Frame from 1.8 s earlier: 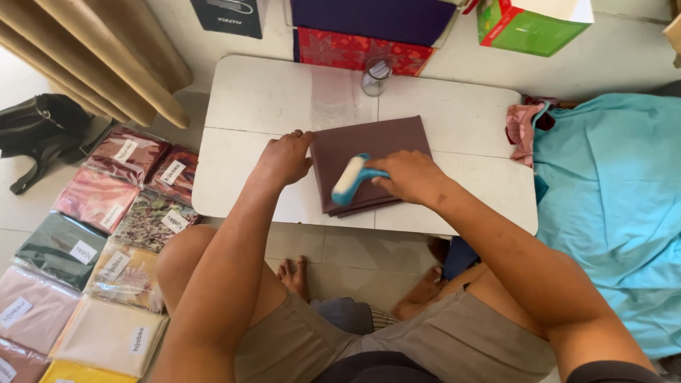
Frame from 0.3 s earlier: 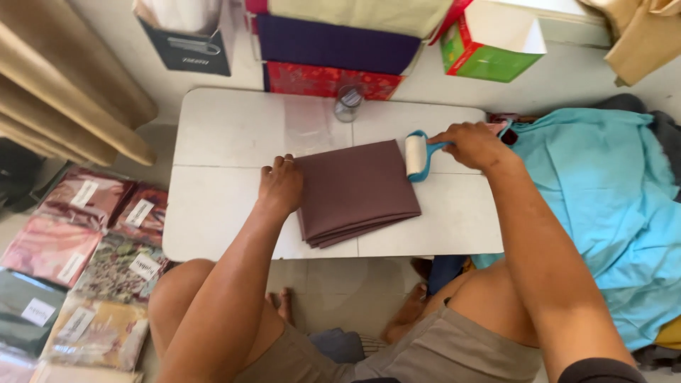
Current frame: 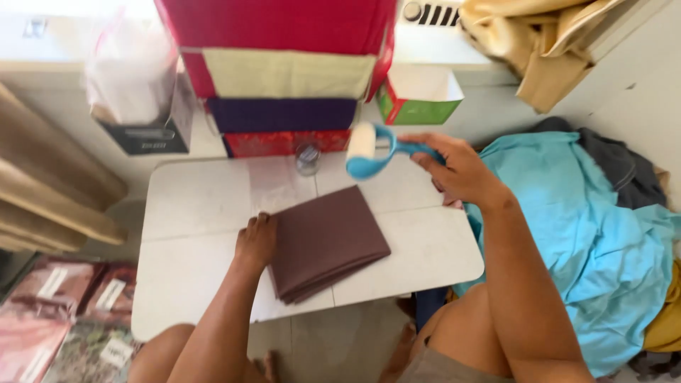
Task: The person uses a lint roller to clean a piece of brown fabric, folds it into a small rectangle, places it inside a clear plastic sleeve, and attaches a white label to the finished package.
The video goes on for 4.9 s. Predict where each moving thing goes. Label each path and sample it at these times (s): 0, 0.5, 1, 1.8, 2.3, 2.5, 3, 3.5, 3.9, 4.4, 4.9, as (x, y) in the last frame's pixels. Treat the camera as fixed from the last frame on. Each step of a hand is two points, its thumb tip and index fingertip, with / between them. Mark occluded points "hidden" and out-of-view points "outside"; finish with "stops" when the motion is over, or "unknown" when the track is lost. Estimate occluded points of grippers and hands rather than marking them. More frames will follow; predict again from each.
blue lint roller: (380, 149) (426, 100) (429, 97) (429, 97) (429, 97) (429, 97) (429, 97) (429, 97) (429, 97) (431, 81) (379, 224)
folded brown fabric: (327, 243) (327, 243) (329, 249) (334, 251) (335, 240) (340, 250) (334, 254) stops
left hand: (267, 232)/(274, 226) (272, 235)/(272, 215) (278, 240)/(280, 230) (286, 244)/(287, 234) (299, 296)/(303, 279) (304, 287)/(304, 274) (273, 238)/(271, 231) (266, 230)/(265, 230) (320, 290)/(315, 241) (320, 285)/(311, 242) (321, 300)/(303, 243)
right hand: (418, 159)/(402, 141) (442, 115)/(448, 96) (345, 205)/(329, 185) (375, 221)/(367, 210) (408, 252)/(390, 240) (402, 240)/(395, 222) (382, 254)/(375, 240) (374, 264)/(364, 244) (408, 123)/(426, 110) (441, 118)/(449, 86) (394, 230)/(388, 217)

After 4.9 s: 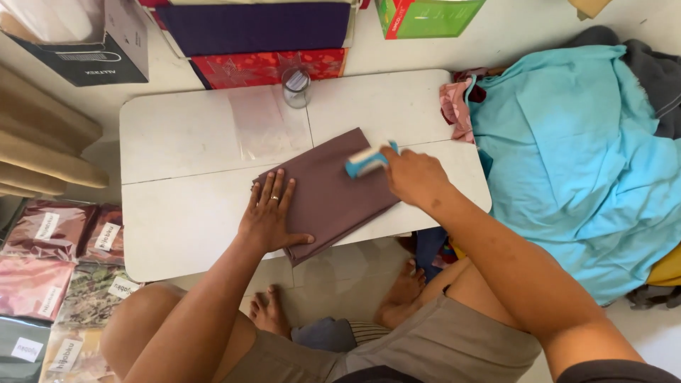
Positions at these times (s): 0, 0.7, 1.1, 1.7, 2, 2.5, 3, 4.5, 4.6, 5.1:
blue lint roller: (375, 161) (374, 176) (376, 176) (382, 189) (351, 210) (384, 190) (315, 231) (312, 154) (285, 171) (263, 185)
left hand: (311, 241)/(290, 181) (312, 240)/(291, 181) (310, 240)/(290, 182) (299, 253)/(283, 187) (297, 254)/(282, 188) (294, 255)/(282, 190) (255, 202)/(268, 195) (240, 177)/(244, 167) (239, 178)/(243, 165) (236, 183)/(243, 180)
right hand: (390, 168)/(384, 152) (392, 173)/(388, 161) (395, 178)/(391, 166) (418, 179)/(391, 177) (389, 199)/(358, 198) (419, 179)/(392, 178) (344, 231)/(319, 220) (339, 146)/(321, 135) (311, 163)/(292, 154) (289, 177)/(269, 171)

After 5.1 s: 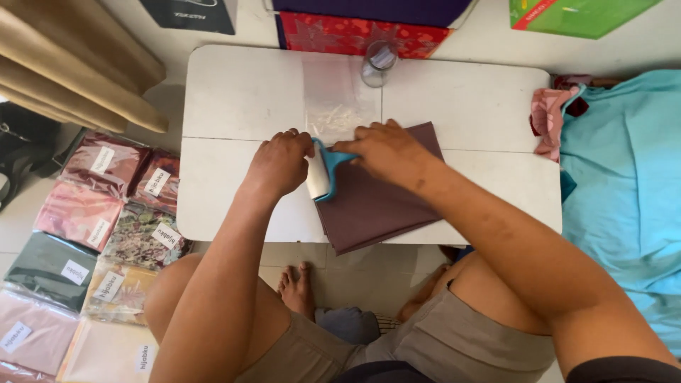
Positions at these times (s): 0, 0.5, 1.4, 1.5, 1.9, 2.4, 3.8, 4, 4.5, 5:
blue lint roller: (326, 166) (355, 169) (437, 133) (439, 145) (443, 184) (416, 205) (431, 217) (389, 221) (459, 197) (343, 238)
left hand: (300, 159)/(307, 158) (326, 186)/(332, 187) (335, 200)/(340, 173) (334, 199)/(340, 173) (337, 211)/(342, 172) (331, 217)/(337, 170) (337, 227)/(340, 163) (338, 229)/(340, 161) (334, 229)/(339, 161) (311, 177)/(325, 152)
right hand: (356, 164)/(336, 153) (389, 165)/(370, 154) (459, 153)/(461, 136) (458, 162)/(464, 153) (468, 189)/(474, 181) (441, 222)/(450, 211) (456, 232)/(446, 211) (423, 224)/(402, 212) (497, 199)/(476, 186) (376, 238)/(354, 227)

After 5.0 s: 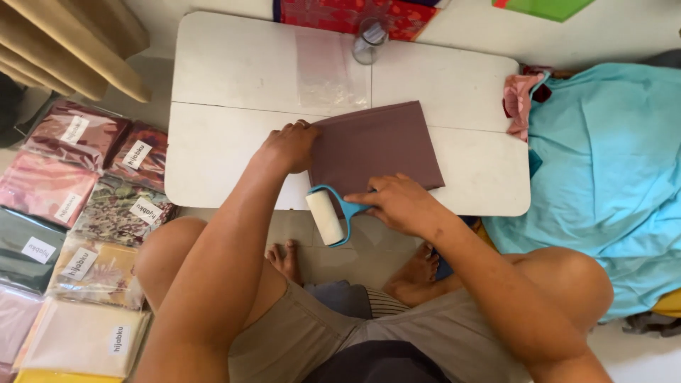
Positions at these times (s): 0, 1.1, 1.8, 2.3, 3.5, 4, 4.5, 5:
blue lint roller: (336, 214) (380, 124) (339, 134) (445, 97) outside stops
folded brown fabric: (375, 151) (375, 151) (375, 151) (375, 151) (375, 151) (378, 159) (372, 160) (401, 157)
left hand: (304, 155)/(319, 133) (290, 121)/(295, 106) (295, 126)/(306, 116) (301, 152)/(309, 142) (370, 163)/(347, 132) (370, 154)/(355, 125) (411, 138)/(394, 106) (424, 131)/(404, 103)
right hand: (370, 211)/(349, 201) (409, 121)/(395, 107) (369, 125)/(351, 114) (490, 102)/(480, 82) (444, 85)/(465, 45) (418, 154)/(453, 123) (428, 150)/(431, 147) (440, 129)/(444, 116)

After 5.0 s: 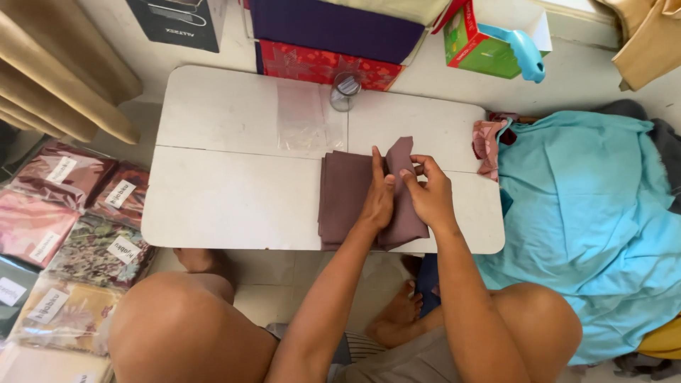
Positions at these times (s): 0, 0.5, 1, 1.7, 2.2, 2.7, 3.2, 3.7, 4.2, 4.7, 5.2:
blue lint roller: (515, 44) (515, 44) (515, 44) (515, 44) (503, 29) (382, 208) (377, 190) (382, 205) (389, 226) (383, 226) (368, 225)
folded brown fabric: (370, 199) (349, 198) stops
left hand: (388, 174)/(372, 148) (317, 172)/(314, 170) (340, 187)/(348, 167) (350, 197)/(344, 168) (315, 214)/(324, 183) (332, 228)/(325, 182) (331, 231)/(323, 182) (331, 232)/(324, 183) (330, 236)/(325, 181) (327, 239)/(326, 182) (298, 209)/(323, 180)
right hand: (406, 172)/(410, 159) (337, 183)/(339, 168) (358, 189)/(362, 166) (404, 148)/(415, 125) (518, 47)/(544, 3) (405, 226)/(403, 199) (389, 205)/(387, 185) (399, 215)/(394, 197) (422, 229)/(401, 223) (414, 231)/(393, 223) (401, 233)/(377, 221)

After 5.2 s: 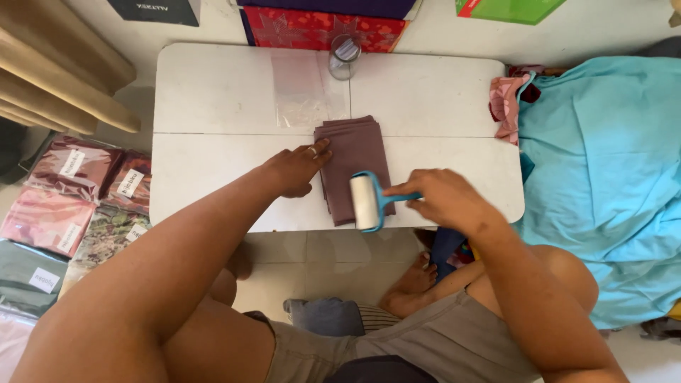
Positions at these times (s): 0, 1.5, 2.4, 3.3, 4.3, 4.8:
blue lint roller: (375, 200) (363, 123) (333, 135) (382, 149) (386, 198) (401, 188)
left hand: (302, 187)/(326, 153) (280, 174)/(281, 179) (313, 170)/(316, 161) (318, 186)/(320, 172) (309, 182)/(319, 168) (314, 180)/(317, 166)
right hand: (410, 206)/(384, 195) (398, 124)/(373, 113) (366, 127)/(346, 126) (401, 158)/(400, 146) (420, 199)/(394, 192) (439, 190)/(415, 179)

